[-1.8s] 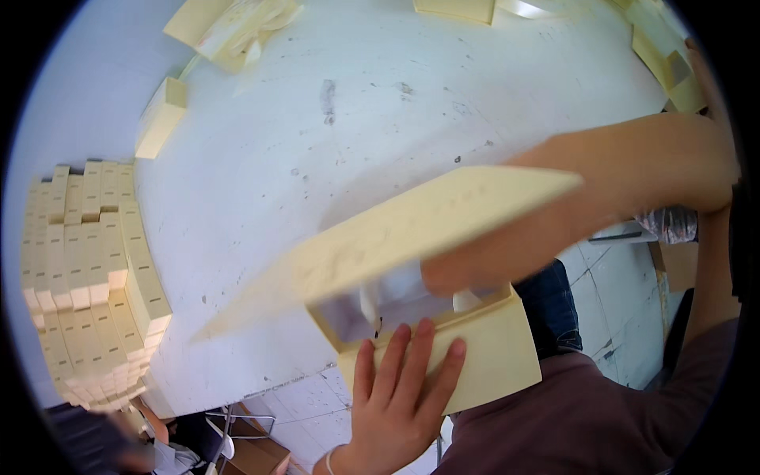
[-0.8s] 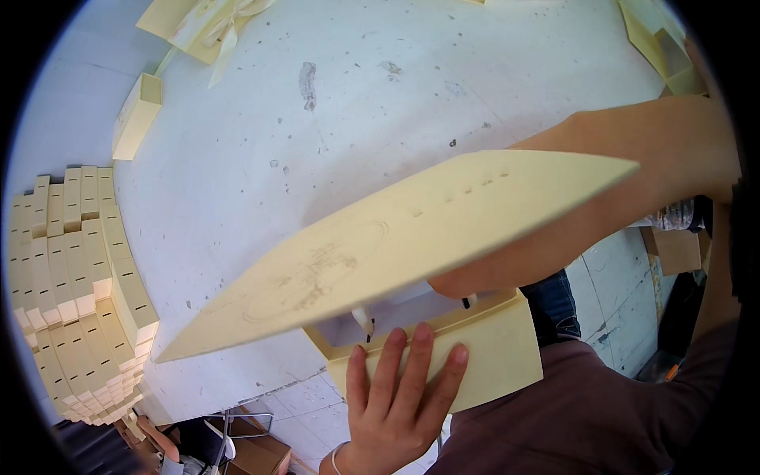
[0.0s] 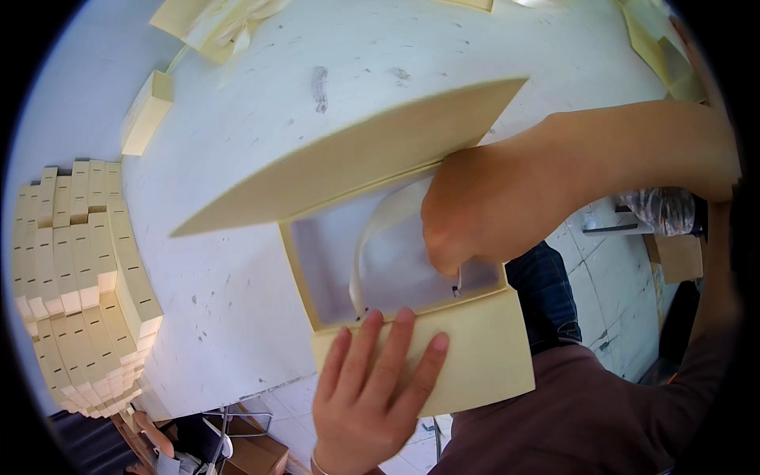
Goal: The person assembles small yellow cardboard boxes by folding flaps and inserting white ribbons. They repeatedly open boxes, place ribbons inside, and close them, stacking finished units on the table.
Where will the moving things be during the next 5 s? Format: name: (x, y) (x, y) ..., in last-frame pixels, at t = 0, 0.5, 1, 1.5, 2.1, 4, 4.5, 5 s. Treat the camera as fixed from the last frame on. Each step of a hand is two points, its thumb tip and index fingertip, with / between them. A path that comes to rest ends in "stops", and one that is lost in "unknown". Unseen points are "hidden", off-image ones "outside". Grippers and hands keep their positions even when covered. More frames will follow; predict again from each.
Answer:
yellow cardboard gift box: (398, 259) (356, 260) (351, 220) (343, 315) (370, 332) (385, 285) (569, 40) outside
white ribbon: (380, 220) (378, 141) (377, 173) (376, 206) hidden (534, 96) stops
left hand: (409, 375)/(436, 334) (388, 334)/(330, 351) (366, 316)/(314, 318) (379, 386)/(384, 383) (371, 396)/(379, 392) (462, 339)/(380, 338) (570, 185)/(556, 160) (469, 227)/(446, 175)
right hand: (484, 251)/(486, 244) (449, 249)/(437, 254) (465, 240)/(452, 251) (482, 307)/(475, 293) (474, 315)/(468, 302) (491, 318)/(449, 301) (597, 105)/(592, 89) unknown

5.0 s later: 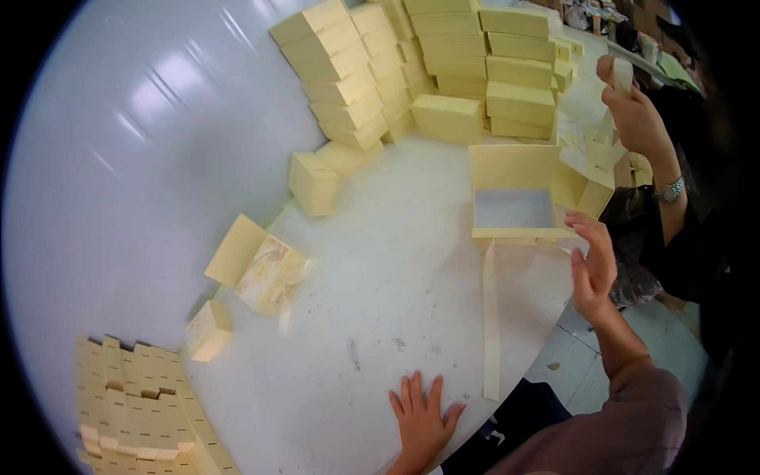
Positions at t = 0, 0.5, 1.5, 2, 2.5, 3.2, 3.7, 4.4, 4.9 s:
yellow cardboard gift box: (312, 184) (312, 184) (341, 426) (296, 463) outside stops
stack of yellow boxes: (350, 131) (350, 131) (350, 131) (350, 145) (339, 176) (313, 178) (358, 279) (299, 456) (299, 456)
yellow cardboard gift box: (338, 89) (338, 89) (338, 89) (344, 109) (338, 144) (319, 128) (364, 216) (254, 376) (254, 376)
stack of yellow boxes: (323, 47) (323, 47) (323, 47) (327, 61) (344, 77) (349, 80) (359, 137) (359, 137) (357, 145)
yellow cardboard gift box: hidden hidden hidden hidden hidden hidden (350, 249) (253, 448) (253, 448)
left hand: (460, 404)/(439, 380) (401, 326)/(377, 308) (346, 421)/(315, 414) (335, 172)/(317, 178) (329, 208)/(313, 216) (289, 207)/(300, 216) (338, 311)/(347, 316) (252, 314)/(224, 305) (335, 169)/(353, 185)
right hand: (577, 253)/(572, 222) (418, 171)/(419, 174) (389, 128)/(394, 145) (394, 133)/(388, 152) (399, 108)/(390, 133) (343, 122)/(337, 135) (356, 211)/(351, 233) (374, 101)/(379, 108) (359, 117)/(361, 141)

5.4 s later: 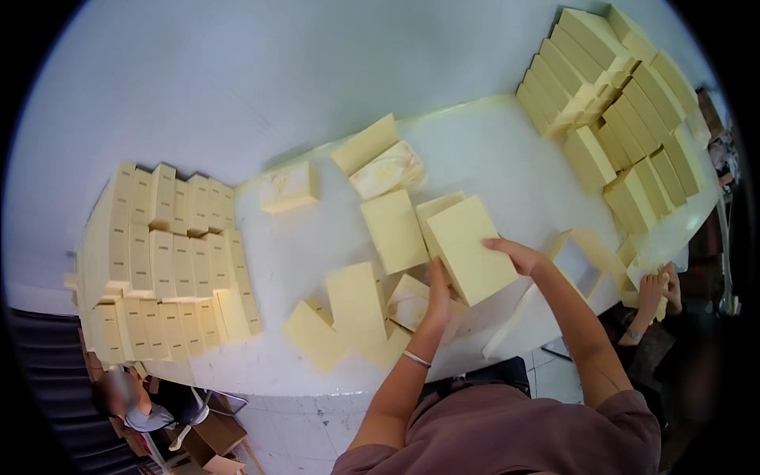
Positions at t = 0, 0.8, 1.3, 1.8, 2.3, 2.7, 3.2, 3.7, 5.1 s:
stack of yellow boxes: (465, 247) (392, 263) (380, 244) stops
yellow cardboard gift box: hidden (491, 315) (443, 341) (430, 348) (425, 372) (426, 368) (439, 364) (431, 359) (453, 369)
left hand: (434, 255)/(442, 250) (435, 328)/(435, 304) (441, 378)/(435, 353) (423, 367)/(399, 353) (382, 372)/(406, 359) (411, 381)/(381, 365) (432, 384)/(395, 353) (401, 359)/(407, 356) (428, 387)/(408, 371)
right hand: (484, 237)/(473, 236) (503, 314)/(505, 303) (461, 362)/(467, 334) (449, 332)/(458, 314) (440, 342)/(447, 328) (459, 354)/(444, 336) (445, 344)/(453, 329) (441, 333)/(456, 321) (455, 352)/(451, 347)

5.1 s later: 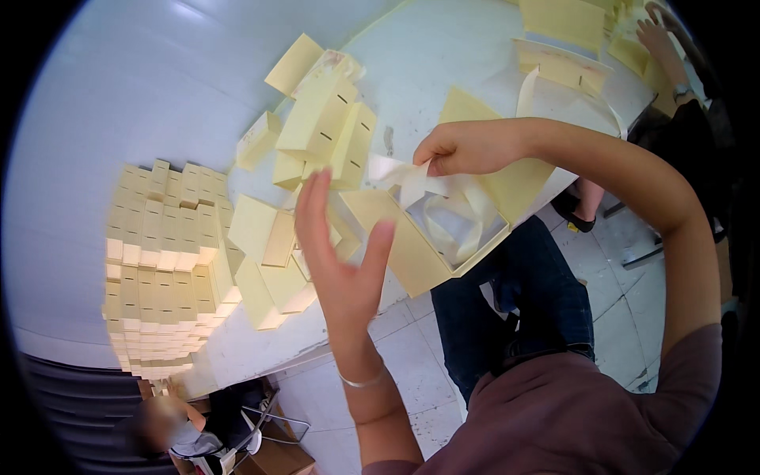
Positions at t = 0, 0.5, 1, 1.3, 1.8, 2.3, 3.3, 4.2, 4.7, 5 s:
yellow cardboard gift box: (451, 220) (451, 220) (448, 227) (444, 229) (443, 227) (443, 227) (434, 213) (434, 214) (436, 214) (439, 209)
white ribbon: (433, 196) (460, 170) (437, 207) (439, 223) (438, 225) (417, 202) (441, 174) (442, 180) (438, 185) (425, 187)
left hand: (384, 222)/(322, 181) (391, 175)/(390, 168) (378, 224)/(342, 198) (384, 262)/(378, 239) (365, 247)/(374, 231) (324, 289)/(325, 291) (387, 287)/(395, 261) (383, 289)/(397, 261) (410, 282)/(405, 259) (423, 268)/(418, 258)
right hand: (429, 174)/(427, 180) (415, 133)/(412, 160) (418, 202)/(420, 204) (429, 211)/(424, 216) (415, 216)/(416, 216) (394, 180)/(398, 181) (466, 228)/(459, 229) (479, 239)/(480, 241) (464, 250)/(456, 253) (459, 250)/(464, 250)

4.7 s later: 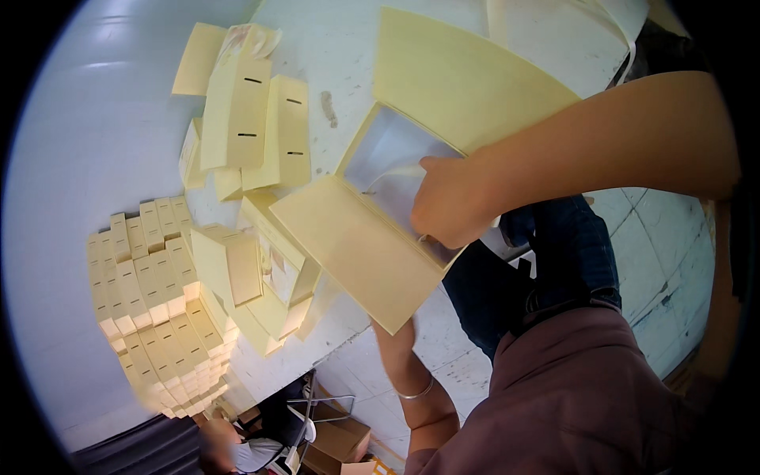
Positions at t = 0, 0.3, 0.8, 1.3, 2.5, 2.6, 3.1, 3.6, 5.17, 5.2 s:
yellow cardboard gift box: (410, 190) (415, 181) (423, 174) outside outside stops
white ribbon: (398, 173) (380, 181) (341, 190) stops
yellow cardboard gift box: (227, 266) (227, 266) (227, 266) (221, 257) (359, 290) (356, 294) (370, 268) (345, 261) (377, 248) (377, 248)
left hand: (399, 285)/(386, 256) (411, 257)/(401, 248) (324, 338)/(297, 338) (238, 248)/(214, 243) (290, 294)/(307, 275) (301, 314)/(304, 295) (360, 291)/(314, 289) (300, 278)/(307, 258) (271, 278)/(206, 227) (270, 261)/(229, 210)
right hand: (455, 226)/(446, 228) (449, 230)/(456, 226) (489, 288)/(459, 232) (570, 21)/outside (422, 283)/(362, 241) (424, 287)/(364, 247) (348, 197)/(366, 195) (336, 183)/(346, 141) (318, 172)/(328, 161) (312, 174)/(324, 162)

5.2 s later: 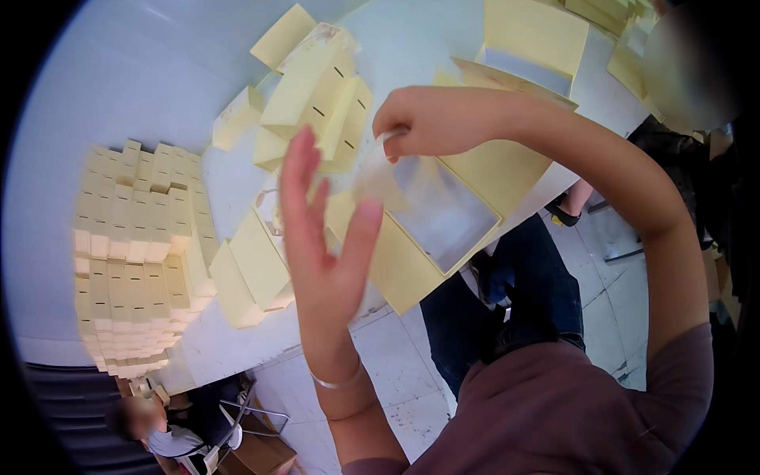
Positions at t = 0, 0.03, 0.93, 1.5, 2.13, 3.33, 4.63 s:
white ribbon: (392, 172) (383, 168) (452, 118) (438, 207) (434, 200) (392, 191) (399, 199)
left hand: (367, 193)/(316, 140) (367, 183)/(335, 139) (349, 190)/(364, 158) (442, 236)/(421, 193) (285, 256)/(261, 239) (345, 270)/(346, 236) (392, 238)/(386, 236)
right hand: (394, 152)/(398, 151) (392, 150)/(397, 149) (527, 37)/(441, 54) (473, 200)/(499, 196) (384, 179)/(387, 184) (407, 207)/(408, 210) (400, 210)/(398, 204)

